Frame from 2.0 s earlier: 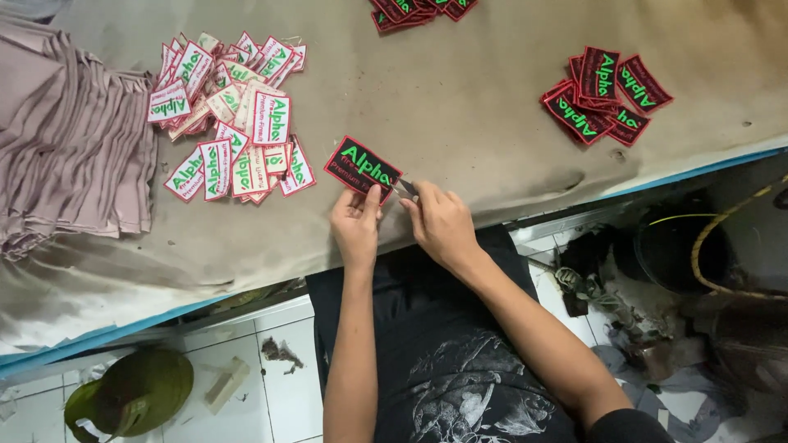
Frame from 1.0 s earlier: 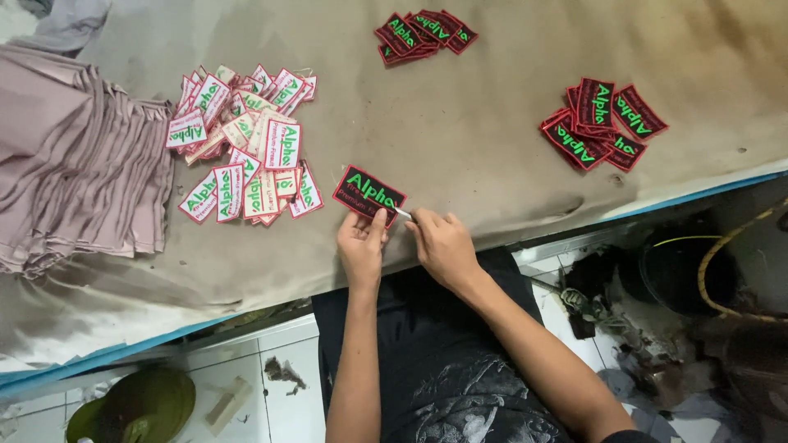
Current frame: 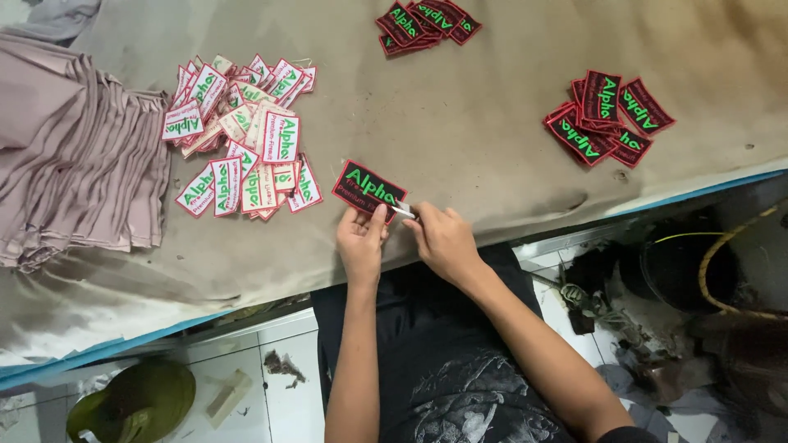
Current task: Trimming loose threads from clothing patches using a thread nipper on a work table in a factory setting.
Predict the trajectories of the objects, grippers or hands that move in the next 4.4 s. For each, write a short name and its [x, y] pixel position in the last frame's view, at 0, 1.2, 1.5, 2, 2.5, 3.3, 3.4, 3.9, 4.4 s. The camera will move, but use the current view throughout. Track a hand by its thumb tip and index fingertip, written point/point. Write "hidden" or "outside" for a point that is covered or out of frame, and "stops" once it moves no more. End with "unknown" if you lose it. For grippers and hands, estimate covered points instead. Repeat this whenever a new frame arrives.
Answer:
black Alpha patch with red border: [369, 191] [316, 134] [398, 5] [426, 44] stops
black Alpha patch with red border: [602, 97] [602, 97] [602, 97] [602, 97] [598, 92] [427, 179] [428, 178] [430, 176] [419, 170]
metal thread nipper: [408, 213] [436, 191] [447, 187] [540, 170] [620, 107] [472, 180] [473, 181] [473, 183] [437, 186]
left hand: [385, 205]/[378, 199] [327, 152]/[325, 149] [400, 33]/[392, 24] [371, 130]/[369, 123] [373, 173]/[380, 170] [410, 187]/[410, 178] [403, 186]/[407, 177] [411, 190]/[407, 181] [400, 185]/[404, 182]
right hand: [405, 221]/[411, 215] [435, 197]/[438, 201] [448, 194]/[446, 198] [522, 167]/[533, 161] [582, 123]/[622, 115] [449, 195]/[448, 166] [449, 196]/[447, 168] [451, 194]/[451, 166] [433, 197]/[450, 182]

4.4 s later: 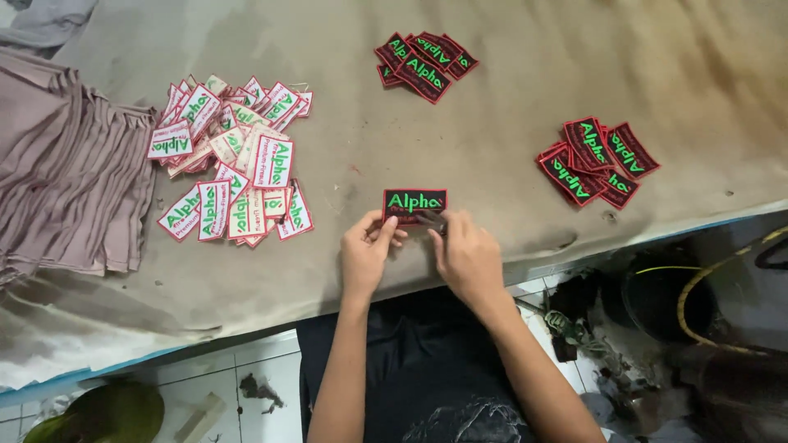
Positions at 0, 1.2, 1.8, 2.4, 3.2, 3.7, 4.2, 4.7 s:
black Alpha patch with red border: [415, 206] [415, 210] [410, 209] [414, 216] [420, 204] [409, 197] [425, 223] [434, 225]
metal thread nipper: [432, 221] [421, 223] [422, 225] [421, 228] [421, 229] [422, 232] stops
left hand: [395, 219]/[398, 216] [393, 226]/[403, 231] [392, 224]/[399, 224] [408, 233]/[405, 233] [386, 226]/[398, 215] [395, 230]/[397, 241] [383, 226]/[387, 224] [395, 236]/[403, 237]
right hand: [427, 232]/[444, 218] [417, 233]/[429, 218] [420, 237]/[429, 223] [422, 236]/[427, 226] [419, 239]/[430, 228] [415, 241]/[427, 231] [409, 246]/[423, 235] [415, 247]/[429, 235]

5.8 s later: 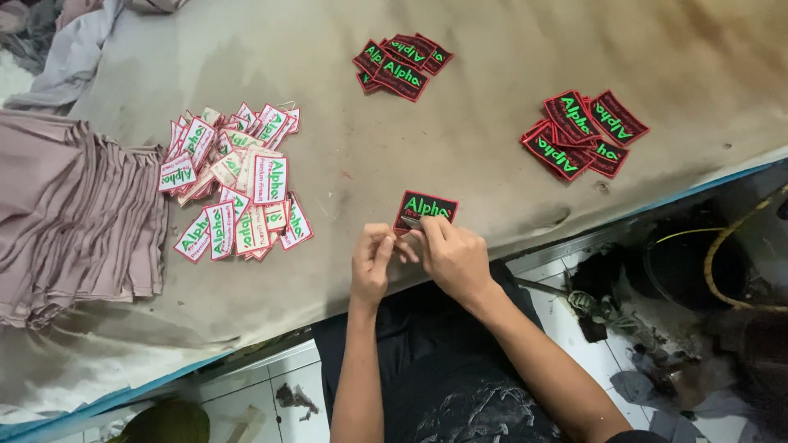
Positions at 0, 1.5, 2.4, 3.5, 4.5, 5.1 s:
black Alpha patch with red border: [426, 214] [405, 224] [401, 224] [397, 241] [395, 251] [395, 250]
left hand: [390, 237]/[399, 239] [382, 228]/[389, 221] [392, 230]/[394, 223] [382, 224]/[387, 217] [390, 227]/[393, 225] [389, 226]/[392, 222]
right hand: [417, 230]/[424, 225] [405, 233]/[413, 224] [397, 236]/[410, 227] [404, 234]/[414, 231] [417, 223]/[415, 222] [416, 220]/[415, 219]

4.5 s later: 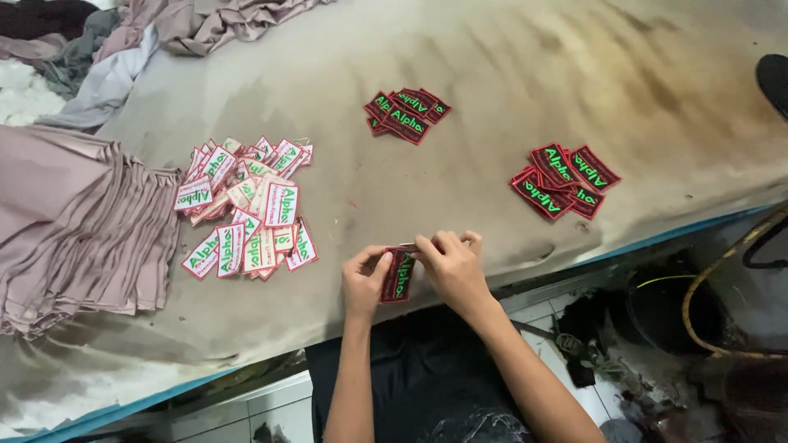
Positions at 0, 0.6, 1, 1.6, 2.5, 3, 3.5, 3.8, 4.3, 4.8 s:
black Alpha patch with red border: [396, 274] [396, 274] [398, 275] [400, 272] [401, 262] [403, 240] [392, 247] stops
metal thread nipper: [410, 249] [411, 247] [409, 248] [412, 246] [431, 239] [442, 248] [418, 247] [412, 261] stops
left hand: [393, 252]/[396, 250] [392, 251]/[394, 248] [394, 253]/[396, 249] [393, 253]/[396, 250] [377, 249]/[382, 247] [377, 252]/[376, 247] [389, 249]/[392, 261] stops
right hand: [418, 248]/[417, 248] [417, 246]/[417, 245] [416, 248]/[417, 246] [415, 252]/[420, 246] [427, 246]/[436, 238] [427, 243]/[427, 244] [416, 255]/[425, 245] [409, 272]/[419, 259] [406, 270]/[415, 256] [410, 267]/[413, 264]

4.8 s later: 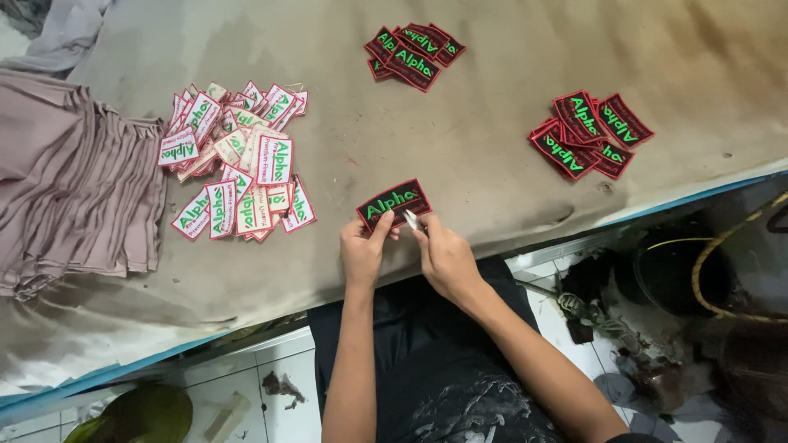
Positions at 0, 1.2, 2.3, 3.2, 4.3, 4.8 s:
left hand: [392, 210]/[394, 224] [374, 208]/[393, 227] [393, 214]/[395, 224] [399, 217]/[398, 224] [383, 211]/[395, 231] [388, 209]/[395, 221]

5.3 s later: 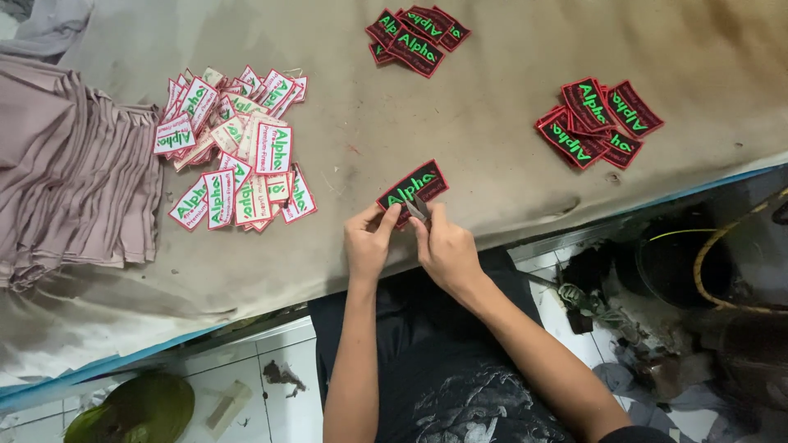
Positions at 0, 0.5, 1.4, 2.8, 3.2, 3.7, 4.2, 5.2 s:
black Alpha patch with red border: [412, 193] [410, 192] [409, 202] [381, 207] stops
metal thread nipper: [419, 210] [413, 214] [463, 209] [424, 209] [442, 199] [424, 213] [450, 205] [454, 209]
left hand: [402, 205]/[405, 208] [399, 203]/[402, 203] [388, 204]/[394, 211] [401, 209]/[397, 227] [400, 209]/[396, 226] [401, 205]/[396, 222] [397, 208]/[394, 229] [398, 208]/[396, 230]
right hand: [413, 221]/[424, 216] [408, 225]/[421, 219] [436, 204]/[434, 204] [419, 219]/[429, 198] [435, 207]/[447, 190] [420, 222]/[430, 211] [447, 206]/[446, 210] [437, 208]/[440, 207]

